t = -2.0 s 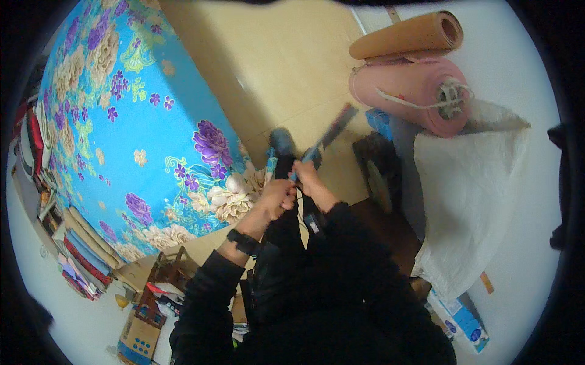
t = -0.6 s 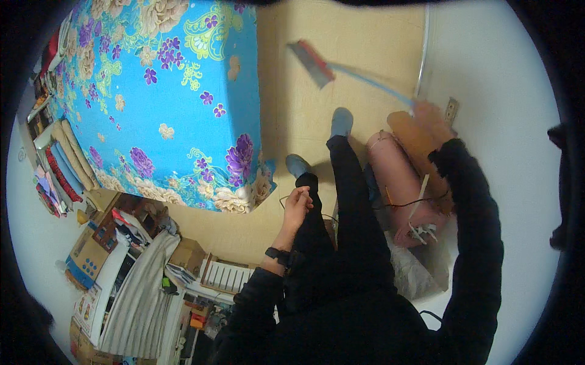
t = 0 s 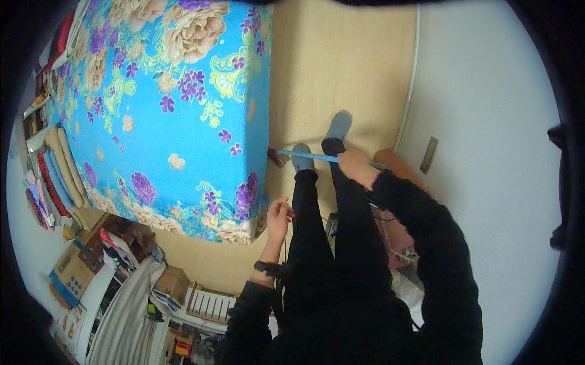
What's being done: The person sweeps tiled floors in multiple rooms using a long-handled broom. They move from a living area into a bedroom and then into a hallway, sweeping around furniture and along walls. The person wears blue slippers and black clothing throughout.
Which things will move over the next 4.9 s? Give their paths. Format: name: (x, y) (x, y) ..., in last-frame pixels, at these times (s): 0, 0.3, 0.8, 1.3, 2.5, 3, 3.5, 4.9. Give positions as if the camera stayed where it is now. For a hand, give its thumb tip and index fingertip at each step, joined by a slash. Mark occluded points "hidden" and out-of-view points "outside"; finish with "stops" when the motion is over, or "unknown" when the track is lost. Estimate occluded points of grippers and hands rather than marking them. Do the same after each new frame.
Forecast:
broom with blue handle and red head: (311, 156) (358, 85) (403, 89) (390, 131) outside (409, 28) outside hidden
left hand: (286, 202)/(289, 199) (299, 184)/(302, 183) (359, 129)/(359, 130) (366, 99)/(361, 105) outside (383, 14)/(380, 13) outside unknown
right hand: (348, 158)/(350, 159) (393, 98)/(396, 99) (419, 144)/(420, 142) (371, 139)/(370, 141) outside (379, 24)/(378, 28) outside unknown

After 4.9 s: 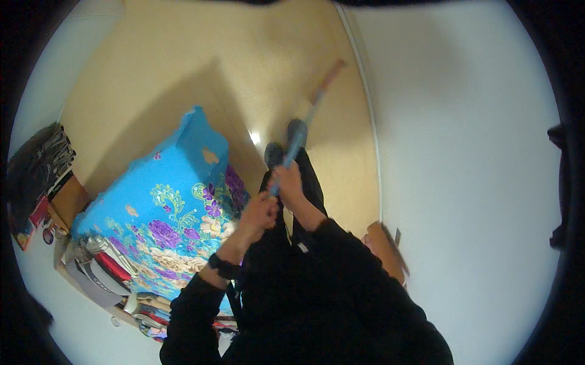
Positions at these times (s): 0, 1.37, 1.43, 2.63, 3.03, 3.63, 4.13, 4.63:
broom with blue handle and red head: (299, 134) (189, 36) (181, 34) outside outside (178, 5) (145, 57) (116, 30)
left hand: (275, 198)/(275, 199) (181, 79)/(184, 81) (173, 75)/(176, 77) (251, 41)/(259, 41) (219, 24)/(224, 24) (193, 65)/(199, 61) (163, 68)/(168, 64) (136, 75)/(143, 70)
right hand: (277, 168)/(280, 167) (195, 69)/(208, 68) (183, 66)/(198, 63) outside outside outside (149, 10)/(154, 8) outside

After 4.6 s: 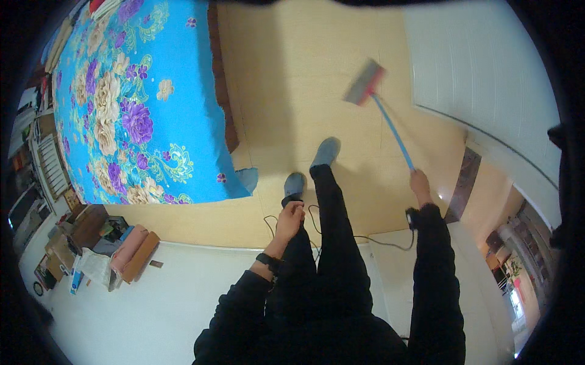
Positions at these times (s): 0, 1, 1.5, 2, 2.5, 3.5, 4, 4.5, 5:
broom with blue handle and red head: (393, 129) (352, 49) (291, 16) (390, 8) outside outside (378, 74) (341, 2) (375, 156)
left hand: (300, 206)/(302, 204) (274, 120)/(278, 120) (269, 67)/(273, 70) (290, 3)/(294, 9) outside outside outside outside (337, 18)/(332, 22)
right hand: (409, 170)/(412, 173) (386, 82)/(386, 82) (339, 40)/(340, 40) (418, 37)/(422, 42) outside outside (356, 93)/(352, 101) (332, 30)/(330, 34) (345, 177)/(338, 181)

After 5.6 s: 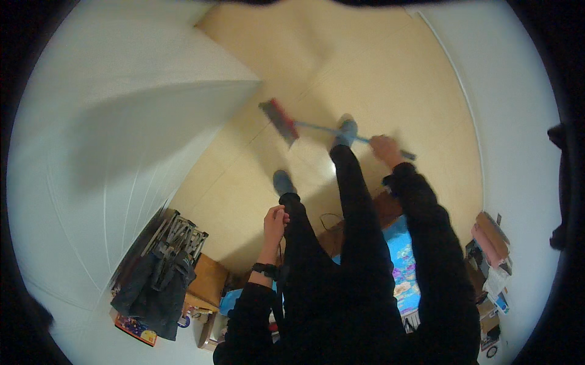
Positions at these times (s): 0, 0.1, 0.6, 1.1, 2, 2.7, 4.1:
broom with blue handle and red head: (334, 131) (371, 106) (415, 106) (420, 128) (405, 22) outside outside
left hand: (282, 210)/(285, 207) (302, 201)/(304, 199) (377, 146)/(377, 147) (372, 93)/(369, 99) (385, 21)/(388, 30) (313, 23)/(320, 31) outside/(331, 1)
right hand: (377, 146)/(378, 146) (410, 127)/(412, 127) (435, 161)/(435, 153) (404, 138)/(403, 140) (383, 38)/(387, 42) (314, 26)/(332, 30) outside

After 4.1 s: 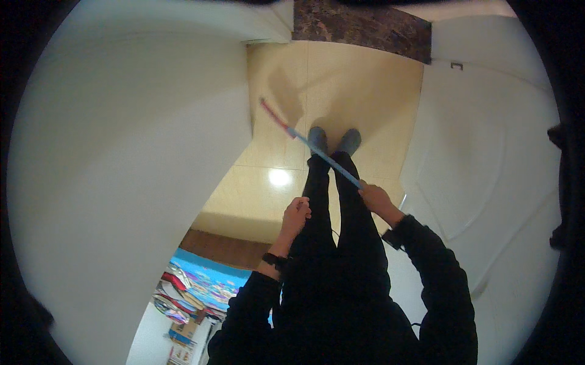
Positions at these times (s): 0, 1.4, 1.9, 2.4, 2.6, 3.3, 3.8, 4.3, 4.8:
broom with blue handle and red head: (324, 156) (422, 59) (422, 55) outside outside outside outside hidden outside
left hand: (306, 202)/(308, 201) (339, 173)/(341, 172) (362, 145)/(362, 145) (363, 64)/(365, 67) (355, 40)/(357, 45) outside/(400, 4) outside unknown
right hand: (362, 190)/(363, 184) (455, 96)/(458, 99) (461, 67)/(462, 68) (469, 2)/(471, 3) outside outside outside/(470, 4) unknown

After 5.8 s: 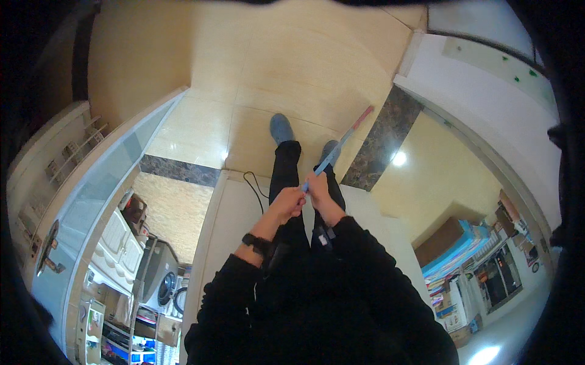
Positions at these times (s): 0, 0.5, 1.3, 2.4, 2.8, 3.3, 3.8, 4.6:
broom with blue handle and red head: (333, 152) (250, 88) (275, 132) (166, 48) (51, 74) (19, 128) hidden hidden
frosted glass door with floral pattern: (99, 187) (99, 187) (99, 187) (74, 253) (101, 287) (114, 291) stops
left hand: (303, 192)/(302, 194) (248, 164)/(251, 161) (307, 202)/(309, 196) (92, 149)/(87, 143) (96, 143)/(91, 146) (27, 122)/(29, 122) unknown
right hand: (304, 170)/(305, 171) (247, 130)/(254, 121) (316, 121)/(319, 119) (185, 61)/(196, 48) (50, 91)/(61, 91) unknown

